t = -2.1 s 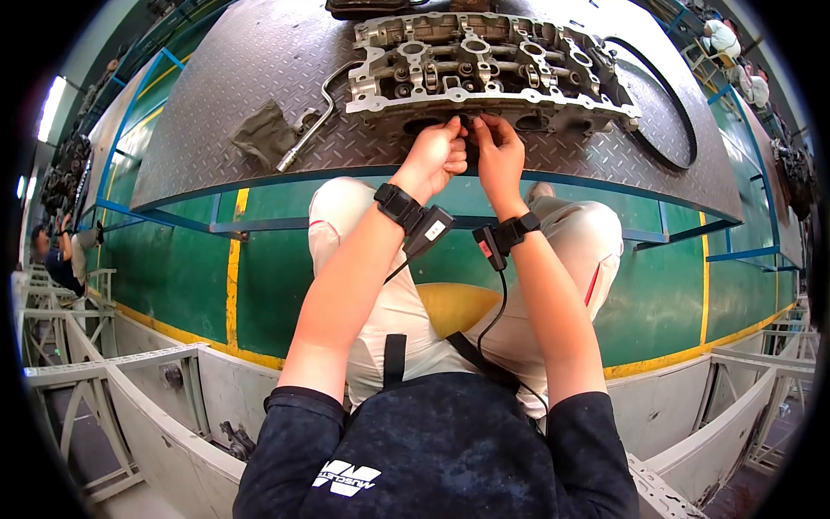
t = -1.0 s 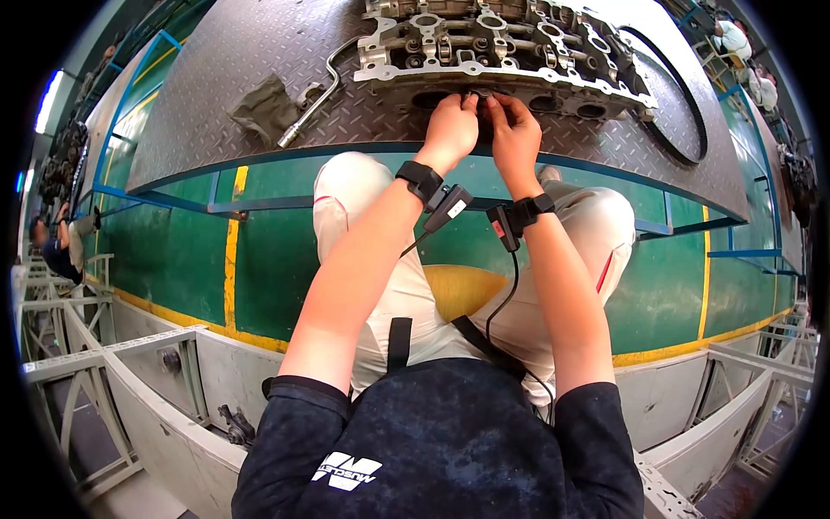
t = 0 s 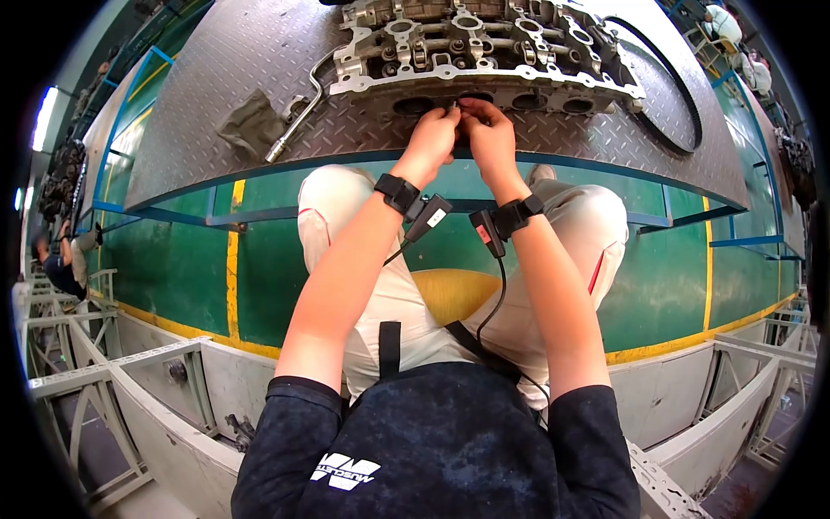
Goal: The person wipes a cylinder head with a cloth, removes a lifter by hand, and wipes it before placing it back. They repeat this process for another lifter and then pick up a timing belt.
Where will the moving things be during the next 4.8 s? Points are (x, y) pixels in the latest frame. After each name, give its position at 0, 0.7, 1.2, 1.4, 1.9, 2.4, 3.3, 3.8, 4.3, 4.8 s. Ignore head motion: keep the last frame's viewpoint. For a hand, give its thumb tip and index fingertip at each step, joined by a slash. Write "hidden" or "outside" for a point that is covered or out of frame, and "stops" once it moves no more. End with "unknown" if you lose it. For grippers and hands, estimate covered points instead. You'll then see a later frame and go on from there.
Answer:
small metal valve lifter with rocker arm: (458, 106) (450, 113) (450, 121) (452, 118) (464, 125) (466, 125) (448, 105) stops
left hand: (456, 109)/(459, 121) (445, 132)/(450, 99) (438, 127)/(436, 110) (439, 119)/(430, 112) (447, 115)/(439, 110) (449, 129)/(445, 120) (449, 109)/(446, 103) (455, 105)/(458, 101) (451, 105)/(442, 101) (444, 108)/(432, 99)
right hand: (464, 114)/(461, 104) (467, 116)/(463, 109) (458, 119)/(461, 106) (474, 115)/(473, 105) (470, 135)/(466, 130) (472, 134)/(481, 131) (472, 131)/(482, 119) (473, 131)/(484, 126) (461, 110)/(461, 115) (459, 107)/(460, 113)

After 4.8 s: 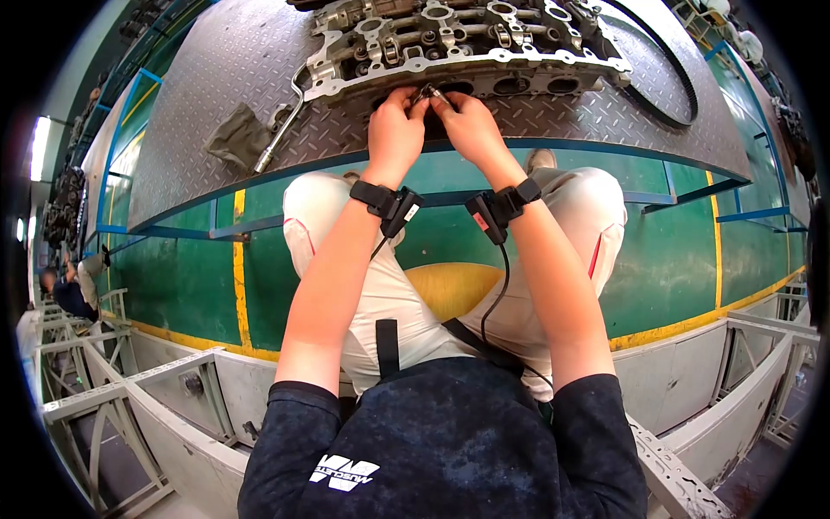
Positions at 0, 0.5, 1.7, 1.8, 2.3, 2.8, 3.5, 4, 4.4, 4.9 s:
small metal valve lifter with rocker arm: (431, 93) (426, 95) (425, 95) (424, 97) (435, 95) (447, 91) (448, 90) (449, 90) (444, 93) (460, 105)
left hand: (422, 101)/(410, 94) (418, 104)/(409, 105) (417, 100)/(409, 102) (416, 100)/(408, 103) (427, 102)/(422, 91) (435, 102)/(439, 82) (436, 105)/(447, 79) (439, 103)/(445, 81) (437, 101)/(438, 81) (448, 112)/(452, 89)
right hand: (436, 99)/(440, 105) (435, 102)/(442, 107) (433, 94)/(426, 114) (431, 92)/(424, 112) (438, 106)/(444, 117) (455, 98)/(442, 114) (456, 100)/(447, 115) (455, 99)/(449, 114) (457, 104)/(451, 109) (441, 107)/(470, 114)

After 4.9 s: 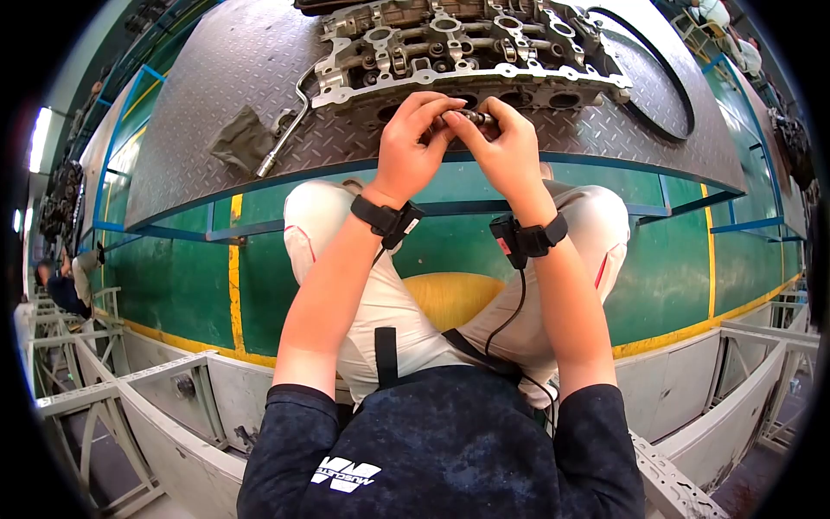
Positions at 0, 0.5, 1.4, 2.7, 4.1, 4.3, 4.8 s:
small metal valve lifter with rocker arm: (467, 118) (474, 127) (466, 116) (459, 101) stops
left hand: (454, 125)/(461, 103) (457, 127)/(468, 110) (455, 119)/(447, 114) (449, 114)/(445, 103) (420, 108)/(421, 72) stops
right hand: (449, 119)/(476, 127) (455, 123)/(485, 134) (464, 121)/(469, 122) (461, 106)/(452, 117) (461, 97)/(452, 112) stops

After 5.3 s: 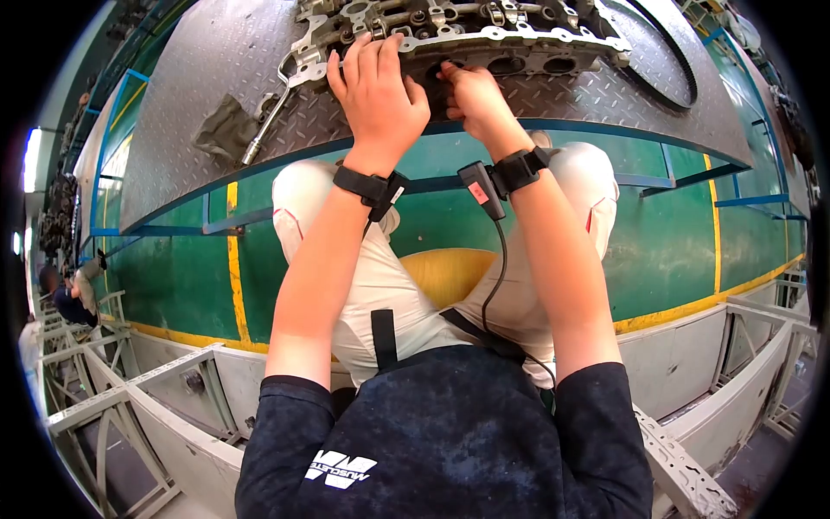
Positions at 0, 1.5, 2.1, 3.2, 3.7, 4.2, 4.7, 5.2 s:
small metal valve lifter with rocker arm: (444, 73) (465, 83) (459, 86) (444, 80) (450, 85) (440, 86) (441, 85) (434, 90)
left hand: (407, 78)/(403, 38) (428, 85)/(429, 39) (436, 93)/(429, 55) (429, 85)/(420, 62) (430, 85)/(422, 70) (425, 84)/(419, 70) (423, 83)/(416, 67) (427, 90)/(420, 70)
right hand: (443, 60)/(435, 78) (470, 82)/(457, 101) (464, 98)/(467, 82) (472, 74)/(463, 60) (476, 73)/(464, 64) (464, 82)/(455, 72) (473, 75)/(462, 70) (454, 86)/(442, 95)

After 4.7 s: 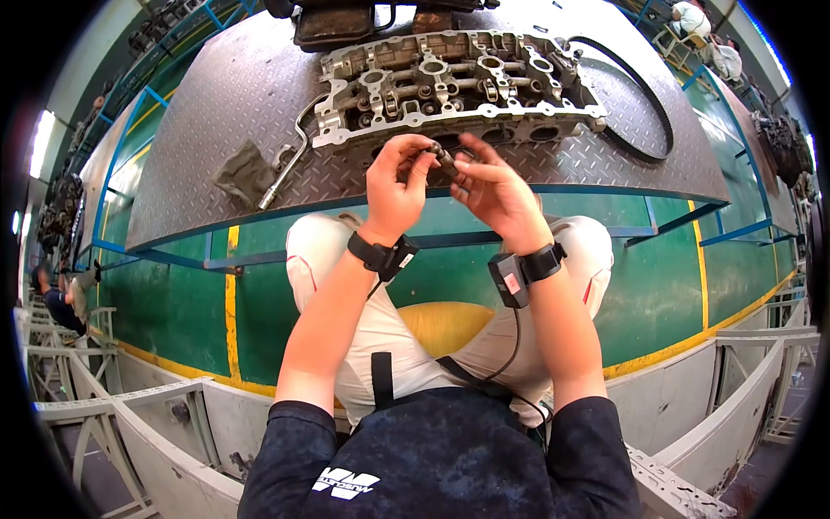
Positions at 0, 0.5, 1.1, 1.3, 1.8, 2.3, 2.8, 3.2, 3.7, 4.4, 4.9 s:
small metal valve lifter with rocker arm: (444, 158) (437, 162) (426, 156) (431, 159) (430, 162) (430, 164) (444, 153) (497, 131) (510, 120) (505, 119) (503, 115)
left hand: (429, 156)/(424, 142) (432, 163)/(428, 146) (425, 155)/(415, 141) (427, 159)/(420, 143) (428, 159)/(420, 144) (427, 159)/(421, 147) (430, 159)/(425, 147) (411, 149)/(409, 144) (420, 152)/(415, 123) stops
right hand: (470, 150)/(461, 145) (454, 158)/(443, 165) (437, 172)/(439, 138) (432, 181)/(444, 137) (434, 184)/(454, 132) (434, 190)/(447, 136) (449, 166)/(457, 152) (494, 139)/(489, 129) (500, 142)/(487, 138) stops

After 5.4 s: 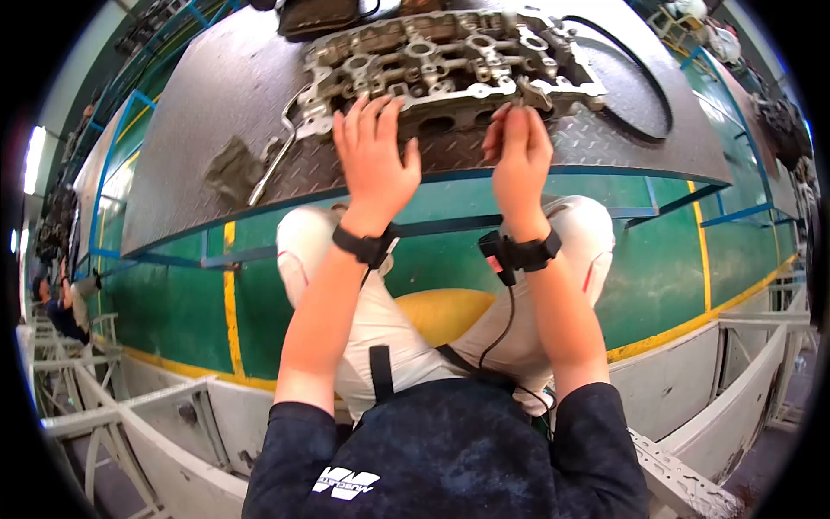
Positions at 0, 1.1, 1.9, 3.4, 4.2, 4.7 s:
small metal valve lifter with rocker arm: (527, 93) (504, 101) (497, 95) hidden hidden hidden
left hand: (409, 142)/(402, 101) (406, 145)/(403, 100) (409, 145)/(402, 99) (360, 122)/(346, 86) (189, 249)/(179, 234) (188, 331)/(182, 322)
right hand: (504, 114)/(487, 125) (491, 120)/(480, 124) (494, 117)/(483, 131) (484, 125)/(486, 96) (582, 125)/(585, 101) (624, 134)/(636, 127)

